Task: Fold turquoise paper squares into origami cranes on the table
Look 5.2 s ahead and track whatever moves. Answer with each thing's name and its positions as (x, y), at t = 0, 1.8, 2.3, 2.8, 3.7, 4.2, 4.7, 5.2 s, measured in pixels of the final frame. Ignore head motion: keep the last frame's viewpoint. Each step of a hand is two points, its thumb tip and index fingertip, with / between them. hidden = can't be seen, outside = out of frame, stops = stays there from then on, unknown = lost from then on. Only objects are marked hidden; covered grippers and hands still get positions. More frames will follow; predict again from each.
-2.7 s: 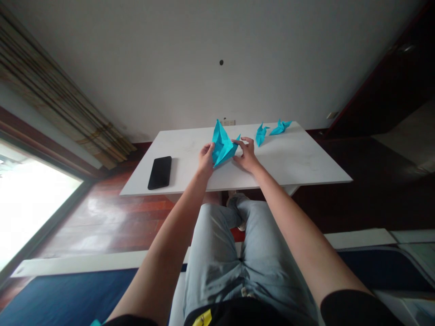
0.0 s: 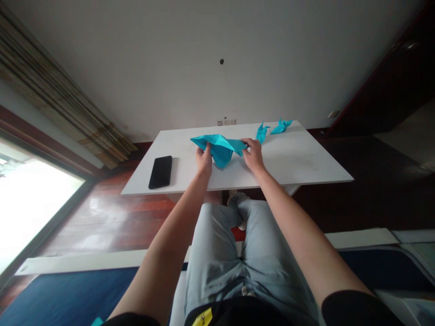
turquoise origami paper: (220, 149) (230, 141) (227, 142) (223, 141) (226, 142) (218, 156) (220, 158) (219, 162)
left hand: (210, 139)/(208, 147) (223, 147)/(216, 138) (230, 152)/(219, 145) (216, 148)/(215, 148) (199, 140)/(195, 143) (228, 165)/(222, 153) (221, 160)/(210, 148) (220, 160)/(204, 148)
right hand: (240, 146)/(237, 143) (234, 147)/(240, 149) (230, 154)/(234, 153) (231, 151)/(236, 153) (241, 141)/(247, 150) (233, 156)/(237, 152) (228, 161)/(218, 159) (218, 157)/(216, 147)

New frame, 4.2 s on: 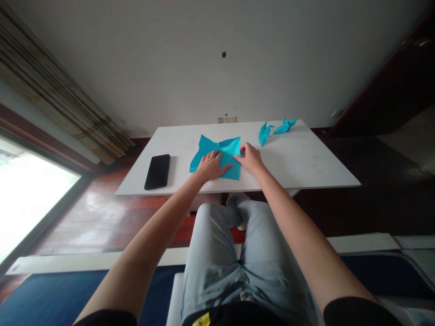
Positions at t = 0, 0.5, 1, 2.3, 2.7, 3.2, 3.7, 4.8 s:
turquoise origami paper: (219, 156) (220, 157) (219, 162) (200, 146) (193, 144) (182, 142) stops
turquoise paper crane: (264, 134) (264, 134) (264, 134) (264, 134) (264, 134) (263, 130) (248, 130) (236, 127)
left hand: (229, 165)/(223, 153) (222, 160)/(210, 146) (221, 160)/(204, 146) (178, 141)/(177, 146) unknown
right hand: (234, 156)/(239, 152) (229, 162)/(219, 159) (218, 157)/(216, 146) (229, 159)/(245, 143) (244, 151)/(253, 136) (258, 137)/(258, 132) (243, 137)/(244, 132) (234, 128)/(238, 133)

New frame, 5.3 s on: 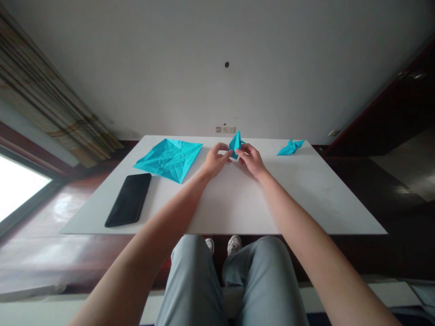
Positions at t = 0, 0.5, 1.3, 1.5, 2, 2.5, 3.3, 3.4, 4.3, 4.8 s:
turquoise paper crane: (235, 145) (232, 146) (236, 144) (235, 144) (234, 147) (229, 154) (232, 148) (232, 148) (238, 148) (237, 149)
left hand: (233, 151)/(228, 150) (228, 150)/(231, 151) (235, 153)/(231, 152) (232, 153)/(228, 152) (232, 149)/(225, 142) (229, 145)/(228, 147) (231, 146)/(227, 145) (230, 146)/(226, 144) (228, 149)/(230, 149) (217, 133)/(227, 150)
right hand: (235, 149)/(239, 151) (233, 153)/(237, 152) (234, 151)/(241, 144) (235, 149)/(239, 143) (232, 151)/(238, 151) (228, 156)/(232, 155) (234, 149)/(236, 152) (235, 149)/(236, 152) (242, 145)/(245, 147) (245, 144)/(248, 145)

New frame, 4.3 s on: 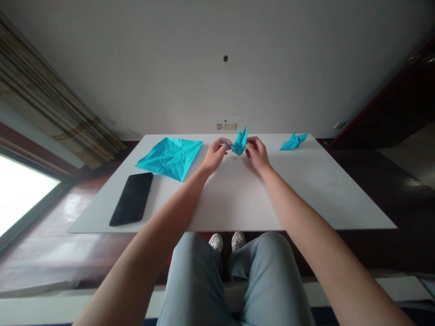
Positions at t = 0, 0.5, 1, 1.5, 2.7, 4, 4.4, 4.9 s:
turquoise paper crane: (239, 144) (238, 144) (237, 150) (236, 149) (219, 143) (250, 133) (242, 141) (242, 141)
left hand: (229, 145)/(231, 145) (216, 129)/(228, 146) (236, 143)/(232, 146) (235, 140)/(230, 144) (206, 129)/(206, 138) (226, 137)/(223, 141) (228, 135)/(228, 138) (244, 155)/(238, 154)
right hand: (243, 141)/(247, 143) (246, 139)/(249, 141) (241, 145)/(248, 144) (240, 146)/(246, 145) (238, 150)/(238, 148) (251, 133)/(254, 136) (244, 137)/(246, 140) (247, 134)/(246, 143)

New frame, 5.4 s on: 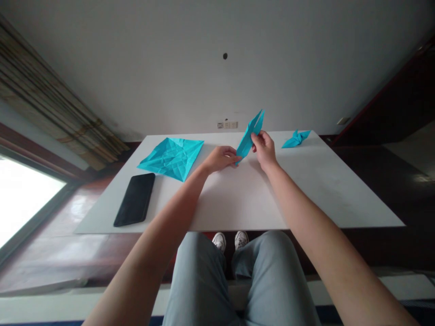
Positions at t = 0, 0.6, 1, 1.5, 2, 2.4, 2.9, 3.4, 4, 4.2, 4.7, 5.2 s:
turquoise paper crane: (248, 139) (233, 147) (240, 144) (242, 141) (233, 144) (237, 144) (239, 149) (241, 151) (236, 141) (237, 141) (235, 144) (234, 146)
left hand: (244, 157)/(237, 156) (240, 149)/(227, 140) (241, 142)/(231, 141) (240, 148)/(233, 139) (229, 136)/(225, 142) (237, 141)/(227, 144) (239, 148)/(238, 146) (240, 146)/(233, 148) (232, 137)/(224, 136) (234, 140)/(229, 139) (233, 142)/(234, 141) (234, 142)/(232, 137)
right hand: (250, 131)/(253, 136) (239, 141)/(239, 146) (243, 136)/(245, 143) (241, 137)/(245, 142) (238, 140)/(241, 145) (239, 141)/(245, 144) (238, 147)/(241, 144) (239, 148)/(239, 144) (241, 138)/(245, 139) (243, 136)/(246, 134) (248, 132)/(244, 139) (240, 140)/(240, 136)

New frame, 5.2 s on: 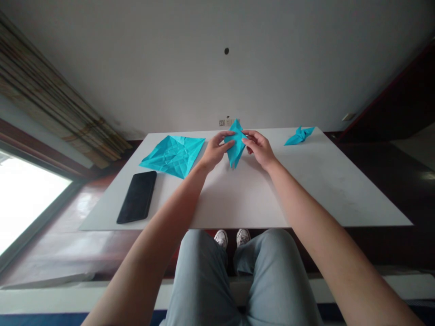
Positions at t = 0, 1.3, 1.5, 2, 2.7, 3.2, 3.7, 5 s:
turquoise paper crane: (235, 143) (239, 143) (246, 141) (247, 131) (245, 135) (235, 131) (235, 129) (231, 128)
left hand: (236, 140)/(233, 134) (232, 133)/(231, 132) (230, 132)/(235, 132) (240, 139)/(235, 142) (242, 142)/(235, 142) (232, 147)/(226, 146) (233, 141)/(225, 142) (215, 125)/(213, 136)
right hand: (241, 137)/(241, 133) (242, 136)/(243, 131) (250, 129)/(244, 133) (241, 137)/(247, 136) (239, 142)/(243, 146) (245, 132)/(255, 122) (246, 140)/(246, 137) unknown

